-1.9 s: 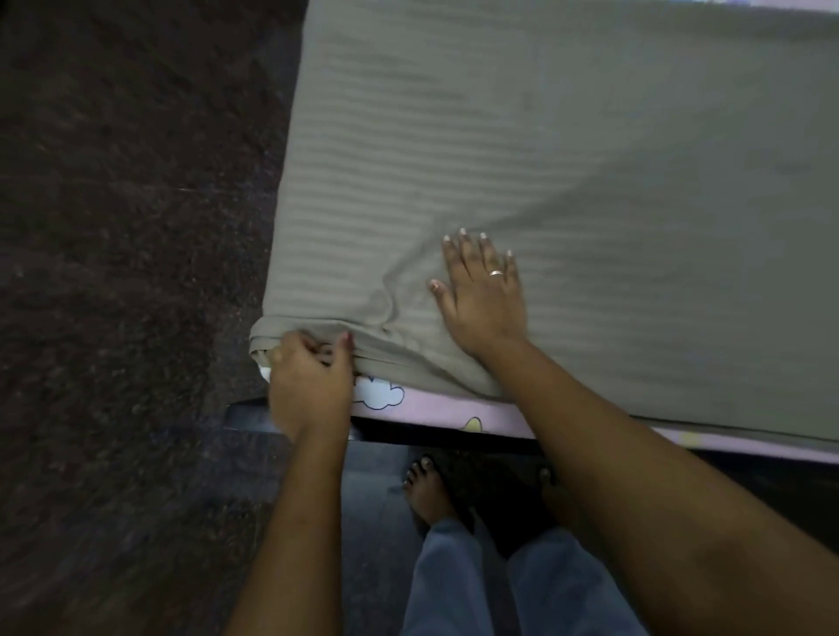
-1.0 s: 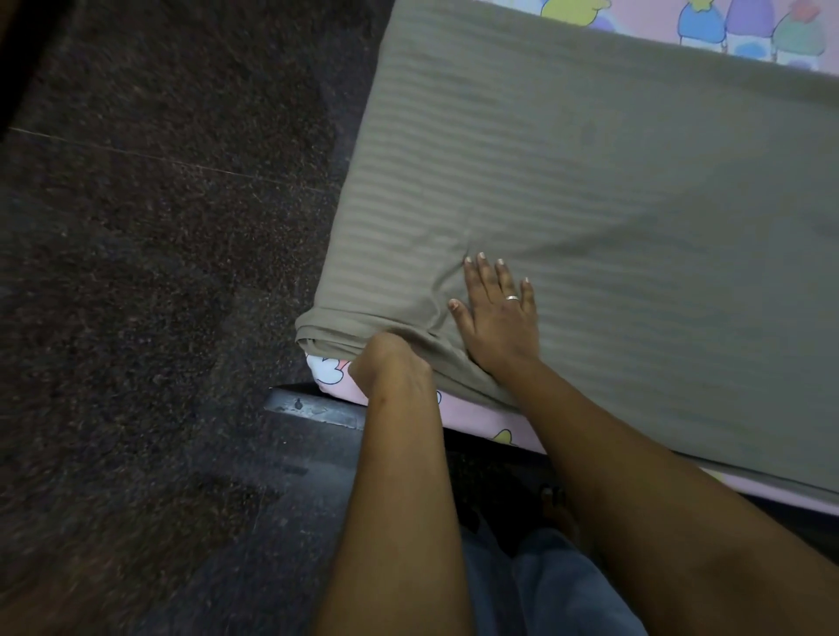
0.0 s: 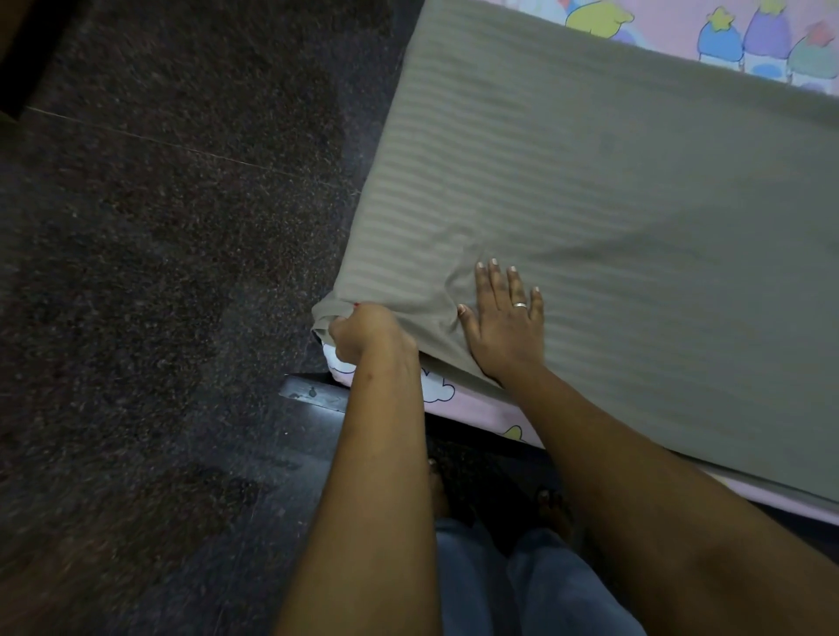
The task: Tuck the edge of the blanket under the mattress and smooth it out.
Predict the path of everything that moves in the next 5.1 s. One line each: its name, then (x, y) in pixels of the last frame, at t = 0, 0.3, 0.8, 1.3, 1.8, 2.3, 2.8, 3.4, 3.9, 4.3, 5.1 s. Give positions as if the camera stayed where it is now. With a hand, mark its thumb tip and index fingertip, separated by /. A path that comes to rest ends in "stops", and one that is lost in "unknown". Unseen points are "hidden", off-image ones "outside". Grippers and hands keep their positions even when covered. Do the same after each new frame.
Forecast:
grey-green striped blanket: (629, 236) (629, 237) (631, 239) (626, 247) (638, 247) (683, 261) (643, 231) (660, 243) (637, 206) (619, 154) (615, 158)
left hand: (354, 308)/(356, 314) (376, 309)/(367, 305) (352, 307)/(346, 296) (281, 356)/(275, 343) (336, 263)/(329, 244) (473, 220)/(469, 184) (394, 138)/(392, 105) (417, 60)/(414, 34) (478, 20)/(467, 14) (465, 10)/(455, 4) outside
right hand: (466, 302)/(485, 262) (465, 303)/(484, 265) (466, 305)/(484, 265) (441, 279)/(446, 250) (331, 300)/(317, 261) (631, 239)/(672, 232) (501, 167)/(529, 157) (375, 138)/(381, 108) (586, 127)/(624, 135) (484, 34)/(511, 28) (577, 91)/(616, 102)

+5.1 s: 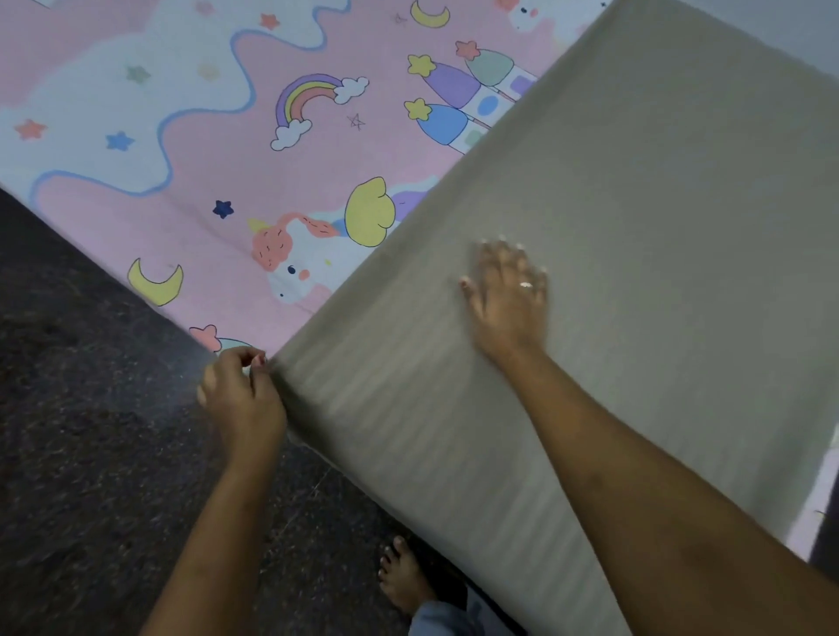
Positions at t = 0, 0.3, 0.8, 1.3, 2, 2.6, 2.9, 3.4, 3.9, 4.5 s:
grey-green striped blanket: (610, 308) (618, 307) (618, 308) (629, 299) (653, 277) (677, 262) (670, 271) (693, 269) (692, 237) (679, 232)
left hand: (251, 358)/(256, 356) (336, 343)/(339, 336) (390, 354)/(383, 331) (450, 378)/(430, 340) (651, 427)/(594, 402) (723, 392)/(659, 359) (700, 393)/(653, 362) (706, 415)/(658, 380) (771, 244)/(731, 213) (725, 190)/(705, 148)
right hand: (464, 281)/(483, 246) (304, 463)/(297, 424) (497, 325)/(506, 287) (449, 459)/(437, 429) (669, 391)/(647, 358) (694, 374)/(663, 344) (838, 253)/outside (715, 359)/(677, 323) (835, 146)/(819, 132) outside/(837, 70)

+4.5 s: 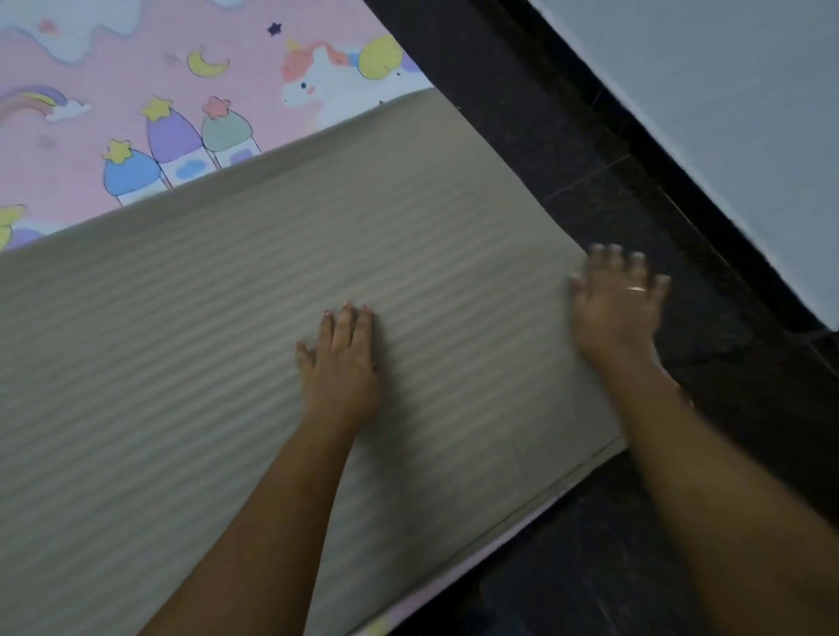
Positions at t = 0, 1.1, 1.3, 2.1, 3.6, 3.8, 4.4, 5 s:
grey-green striped blanket: (262, 380) (309, 340) (311, 337) (308, 379) outside outside outside outside
left hand: (363, 351)/(355, 294) (371, 212)/(334, 189) (383, 203)/(341, 183) (490, 317)/(460, 290) outside outside outside outside
right hand: (578, 279)/(600, 258) (394, 135)/(392, 105) (456, 104)/(478, 93) (580, 251)/(584, 274) outside outside outside outside

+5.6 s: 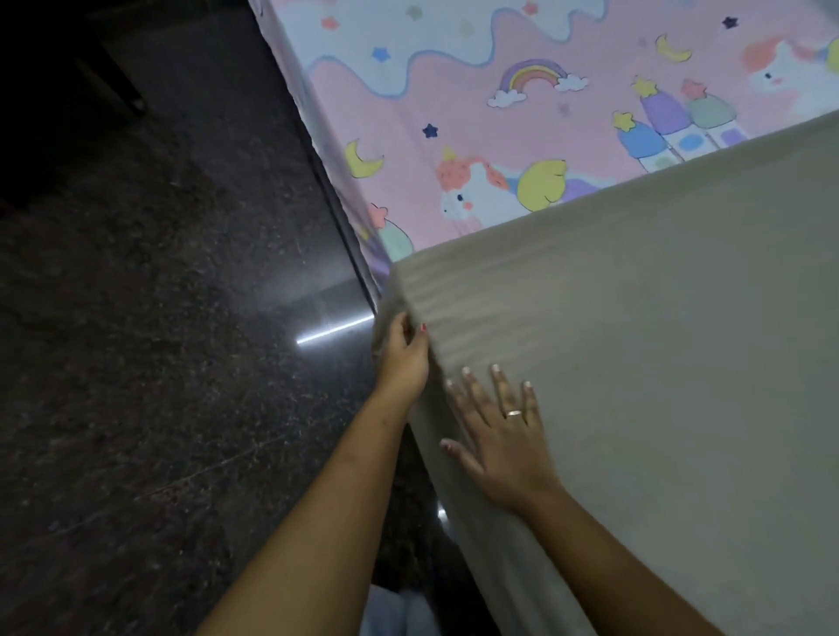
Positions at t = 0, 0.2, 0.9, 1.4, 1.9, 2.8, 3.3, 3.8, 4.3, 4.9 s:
grey-green striped blanket: (682, 393) (613, 355) (564, 291) (550, 269) (561, 249) stops
left hand: (424, 326)/(414, 311) (363, 274)/(366, 266) (396, 258)/(396, 270) (382, 253)/(378, 282) (382, 235)/(384, 229) (379, 153)/(385, 127) (317, 169)/(310, 136) (268, 124)/(266, 83) (272, 35)/(265, 10) outside
right hand: (445, 435)/(448, 384) (438, 305)/(462, 268) (399, 200)/(430, 180) (397, 179)/(421, 160) (399, 170)/(428, 151) (436, 169)/(447, 154) (351, 161)/(361, 137) (290, 108)/(311, 88) (315, 66)/(341, 60) (353, 8)/(381, 11)

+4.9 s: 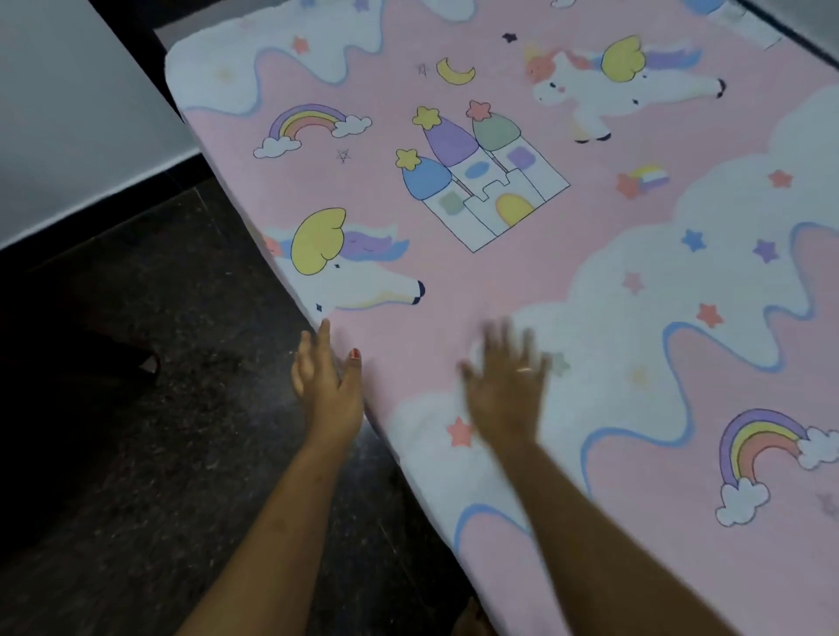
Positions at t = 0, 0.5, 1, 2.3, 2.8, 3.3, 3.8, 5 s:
left hand: (351, 351)/(326, 316) (349, 195)/(343, 168) (232, 81)/(220, 60) (370, 105)/(380, 80) (508, 276)/(518, 255) (583, 378)/(590, 354) (534, 505)/(554, 468) outside
right hand: (466, 363)/(491, 335) (557, 209)/(580, 215) (240, 154)/(244, 133) (295, 183)/(303, 172) (567, 333)/(595, 326) (614, 440)/(621, 411) (517, 552)/(535, 503) outside

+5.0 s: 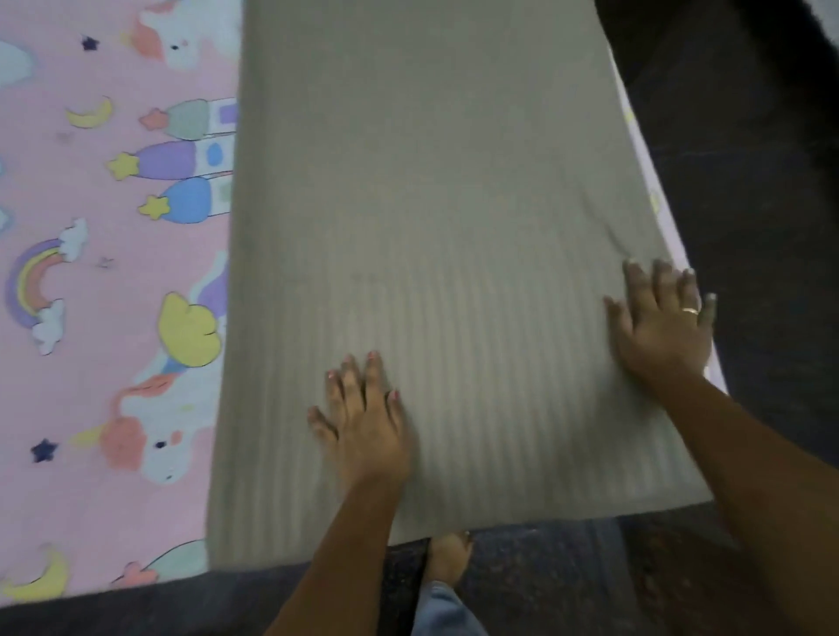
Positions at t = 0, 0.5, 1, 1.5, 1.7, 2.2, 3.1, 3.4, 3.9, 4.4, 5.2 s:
left hand: (388, 391)/(367, 356) (423, 348)/(392, 313) (475, 299)/(455, 258) (384, 232)/(369, 196) (365, 210)/(350, 170) (380, 245)/(351, 206) (257, 513)/(216, 484) (294, 536)/(234, 510) (442, 521)/(377, 481) (602, 385)/(523, 398) (641, 321)/(550, 341)
right hand: (613, 301)/(634, 272) (547, 276)/(548, 242) (517, 258)/(514, 229) (381, 229)/(376, 198) (433, 178)/(430, 152) (485, 152)/(508, 116) (278, 520)/(256, 480) (462, 418)/(457, 371) (534, 436)/(534, 379) (672, 287)/(664, 243) (567, 211)/(545, 175)

